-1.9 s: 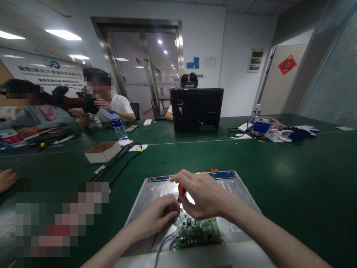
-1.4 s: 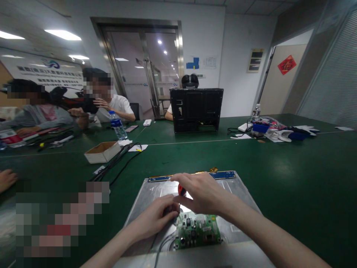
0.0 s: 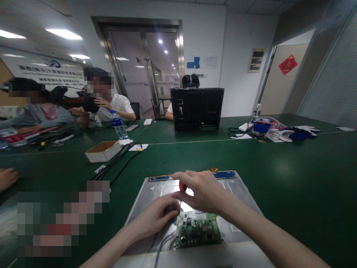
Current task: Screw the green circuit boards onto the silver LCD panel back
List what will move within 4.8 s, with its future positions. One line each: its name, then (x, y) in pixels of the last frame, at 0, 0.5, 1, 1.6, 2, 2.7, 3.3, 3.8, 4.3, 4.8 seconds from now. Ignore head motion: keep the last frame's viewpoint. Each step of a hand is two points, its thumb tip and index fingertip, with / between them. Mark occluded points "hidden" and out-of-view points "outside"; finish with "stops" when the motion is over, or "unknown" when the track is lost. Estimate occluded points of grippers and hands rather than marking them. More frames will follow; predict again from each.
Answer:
right hand: (172, 195)/(172, 181) (180, 194)/(170, 180) (171, 194)/(174, 188) (172, 193)/(176, 186) (172, 183)/(178, 187) (170, 191)/(179, 188) (174, 199)/(177, 191) (180, 193)/(177, 187) (172, 194)/(178, 195) (175, 195)/(170, 182)

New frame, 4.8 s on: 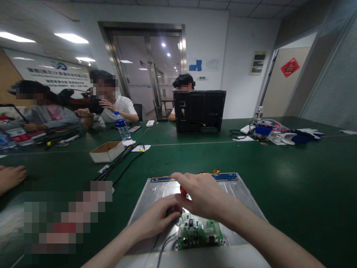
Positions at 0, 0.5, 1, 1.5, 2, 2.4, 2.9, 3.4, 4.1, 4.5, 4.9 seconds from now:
right hand: (178, 195)/(173, 183) (178, 193)/(177, 188) (182, 199)/(175, 187) (173, 196)/(179, 191) (182, 196)/(178, 189) stops

